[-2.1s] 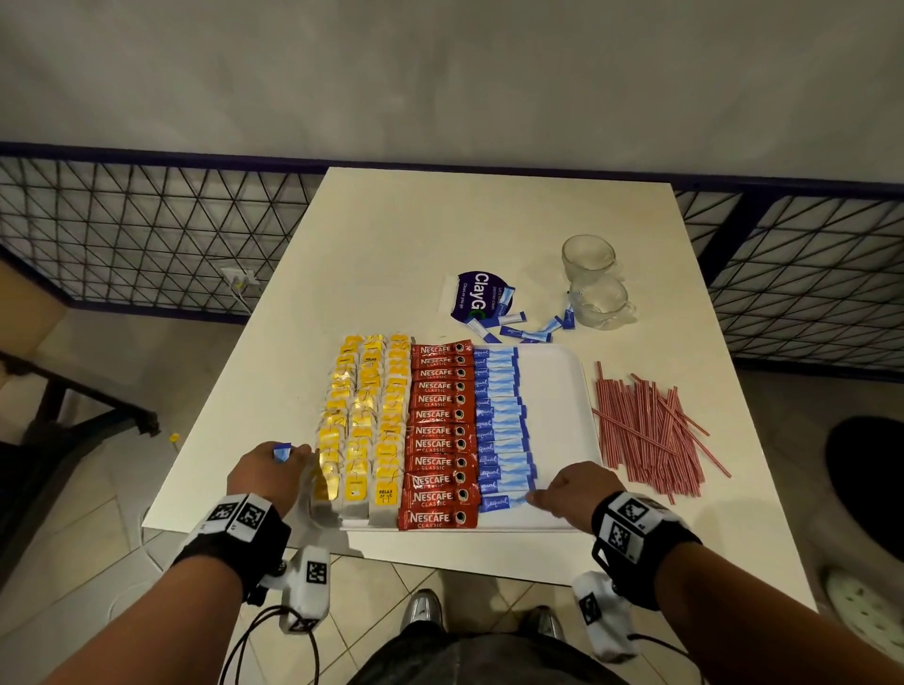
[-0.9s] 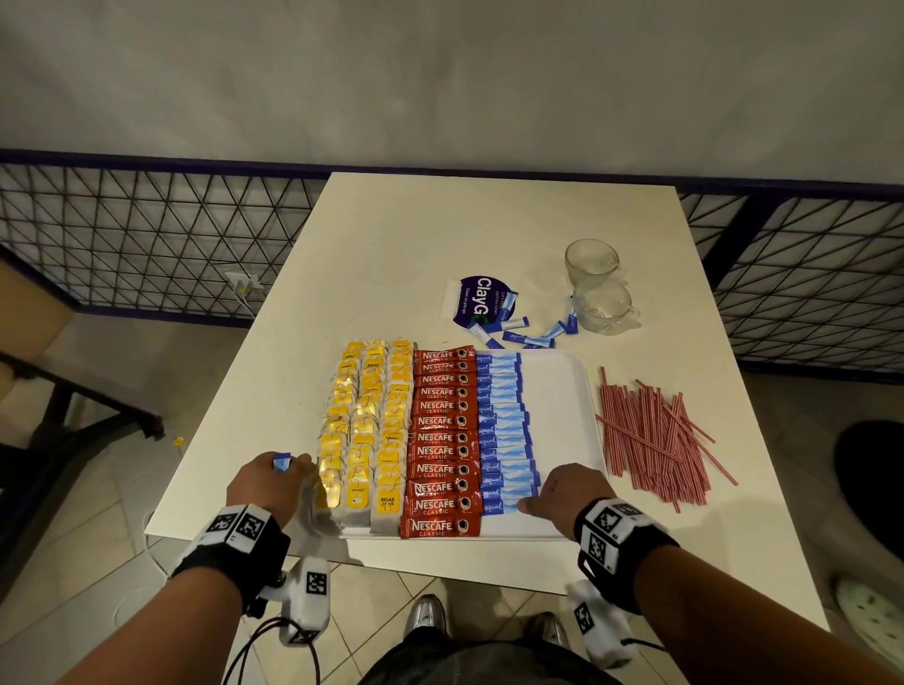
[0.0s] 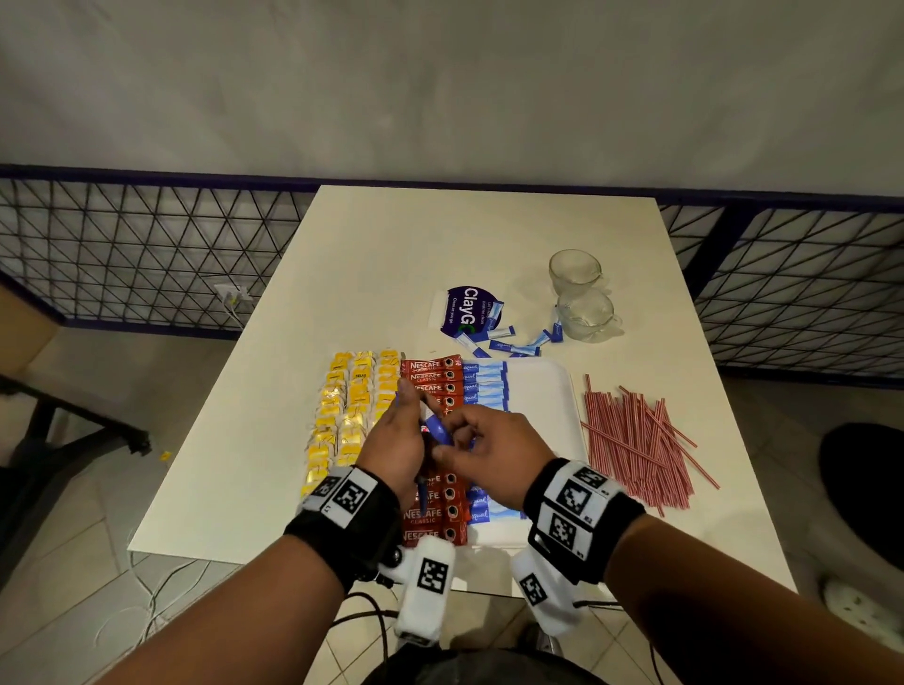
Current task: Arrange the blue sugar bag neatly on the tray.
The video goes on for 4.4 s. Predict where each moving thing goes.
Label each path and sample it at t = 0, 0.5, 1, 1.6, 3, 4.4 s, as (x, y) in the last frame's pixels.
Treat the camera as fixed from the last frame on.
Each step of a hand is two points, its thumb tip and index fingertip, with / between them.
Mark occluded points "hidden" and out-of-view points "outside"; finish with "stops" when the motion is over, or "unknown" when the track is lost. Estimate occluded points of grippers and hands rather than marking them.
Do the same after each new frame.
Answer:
blue sugar sachet: (434, 422) (450, 423) (498, 413) (501, 500) (496, 530) (495, 533)
blue sugar sachet: hidden (393, 418) (436, 425) (345, 440) (278, 486) (272, 483)
left hand: (403, 375)/(439, 409) (429, 408)/(418, 427) (481, 431)/(471, 429) (370, 436)/(362, 449) (301, 481)/(290, 499) (294, 478)/(283, 496)
right hand: (433, 449)/(437, 433) (478, 419)/(477, 436) (471, 434)/(483, 422) (524, 490)/(526, 493) (514, 519)/(532, 521) (509, 493)/(542, 513)

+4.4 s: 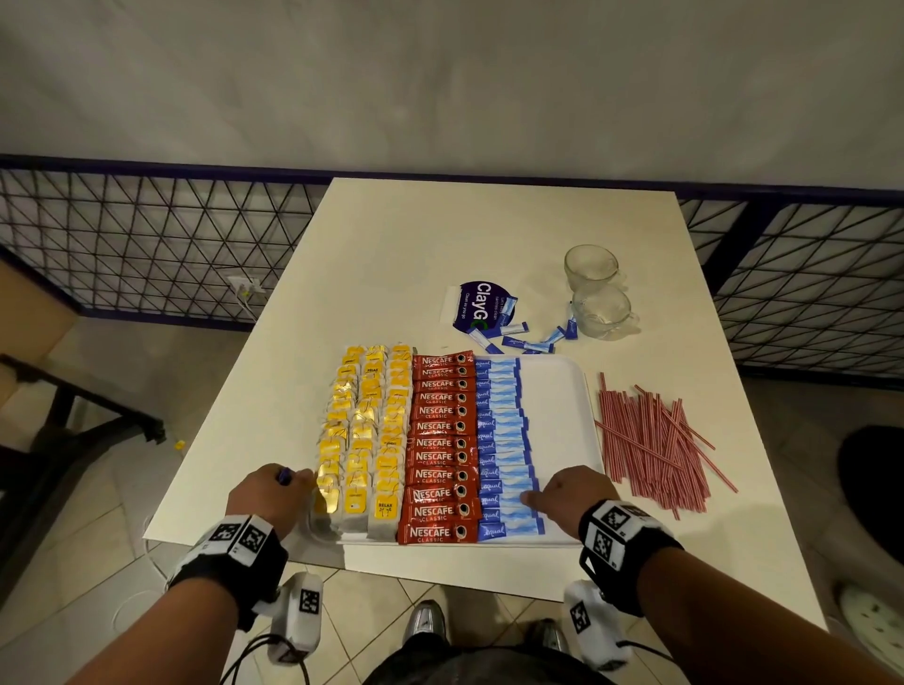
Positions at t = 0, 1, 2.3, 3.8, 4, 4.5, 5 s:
blue sugar sachet: hidden (381, 399) (510, 364) (499, 360) hidden hidden hidden
blue sugar sachet: (284, 476) (362, 362) (463, 370) (294, 386) (400, 348) (488, 333) (491, 317)
left hand: (305, 472)/(295, 489) (375, 376)/(377, 363) (490, 365)/(470, 385) (313, 379)/(309, 391) (406, 352)/(418, 355) (467, 339)/(470, 343) (477, 335)/(475, 341)
right hand: (521, 492)/(554, 513) (409, 419)/(416, 420) (529, 357)/(529, 361) (519, 344)/(528, 358) (474, 333)/(472, 330) (511, 330)/(517, 331) (496, 329)/(493, 328)

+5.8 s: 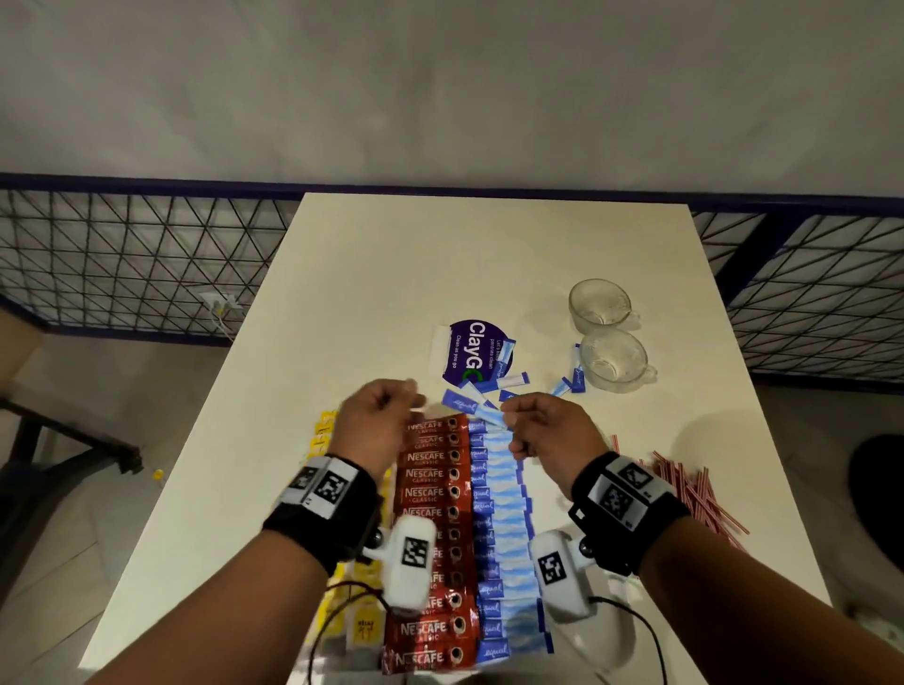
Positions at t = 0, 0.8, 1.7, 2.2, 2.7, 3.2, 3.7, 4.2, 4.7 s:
blue sugar sachet: (475, 408) (511, 444) (497, 436) stops
left hand: (411, 387)/(415, 395) (320, 464)/(307, 470) (321, 465)/(306, 465) (322, 407)/(308, 408) unknown
right hand: (508, 419)/(505, 416) (542, 437)/(538, 438) (525, 426)/(528, 435) (542, 412)/(550, 426) unknown

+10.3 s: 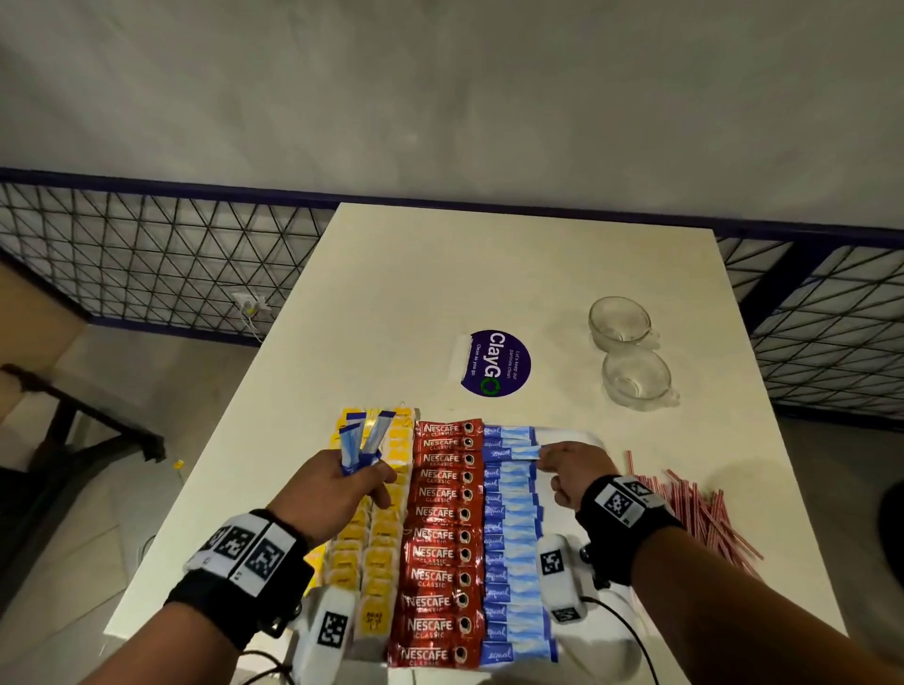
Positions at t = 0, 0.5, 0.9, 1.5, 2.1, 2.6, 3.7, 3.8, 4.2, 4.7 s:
bunch of blue sugar sachets: (362, 442) (360, 444) (360, 450) (359, 457) (431, 470) (399, 459) (372, 448) (367, 453) (356, 457) (357, 459)
blue sugar sachet: hidden hidden hidden hidden (447, 462) (504, 459) (522, 467) (521, 467) (512, 470) (511, 470)
left hand: (383, 462)/(387, 498) (383, 465)/(387, 500) (382, 470)/(384, 509) (381, 475)/(383, 513) (452, 504)/(438, 536) (434, 474)/(416, 514) (401, 458)/(413, 479) (397, 463)/(406, 483) (385, 466)/(393, 481) (387, 468)/(395, 487)
right hand: (548, 463)/(539, 460) (541, 460)/(536, 459) (539, 459)/(541, 466) (538, 463)/(532, 465) (457, 452)/(454, 440) (539, 446)/(538, 449) (561, 480)/(557, 480) (554, 483)/(551, 483) (546, 478)/(540, 482) (539, 475)/(541, 484)

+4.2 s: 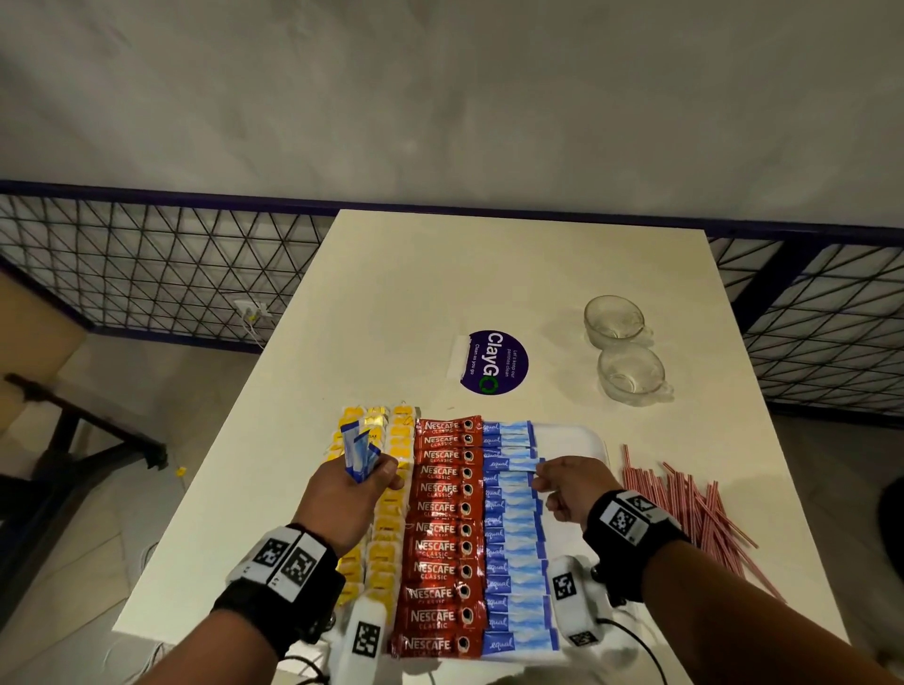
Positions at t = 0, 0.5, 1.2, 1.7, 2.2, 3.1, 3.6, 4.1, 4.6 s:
bunch of blue sugar sachets: (359, 452) (360, 454) (362, 458) (359, 461) (360, 461) (437, 462) (403, 449) (385, 468) (379, 475)
blue sugar sachet: hidden hidden hidden hidden hidden (479, 463) (526, 457) (512, 473) (511, 472)
left hand: (387, 460)/(395, 475) (389, 462)/(397, 480) (390, 466)/(399, 485) (388, 466)/(396, 490) (389, 466)/(398, 490) (463, 436)/(469, 463) (421, 442)/(424, 471) (396, 465)/(401, 487) (390, 471)/(396, 491)
right hand: (544, 472)/(539, 476) (538, 470)/(540, 478) (537, 456)/(546, 472) (532, 463)/(538, 475) (536, 456)/(543, 474) (503, 433)/(502, 444) (564, 445)/(556, 449) (545, 472)/(539, 474) (536, 469)/(536, 477)

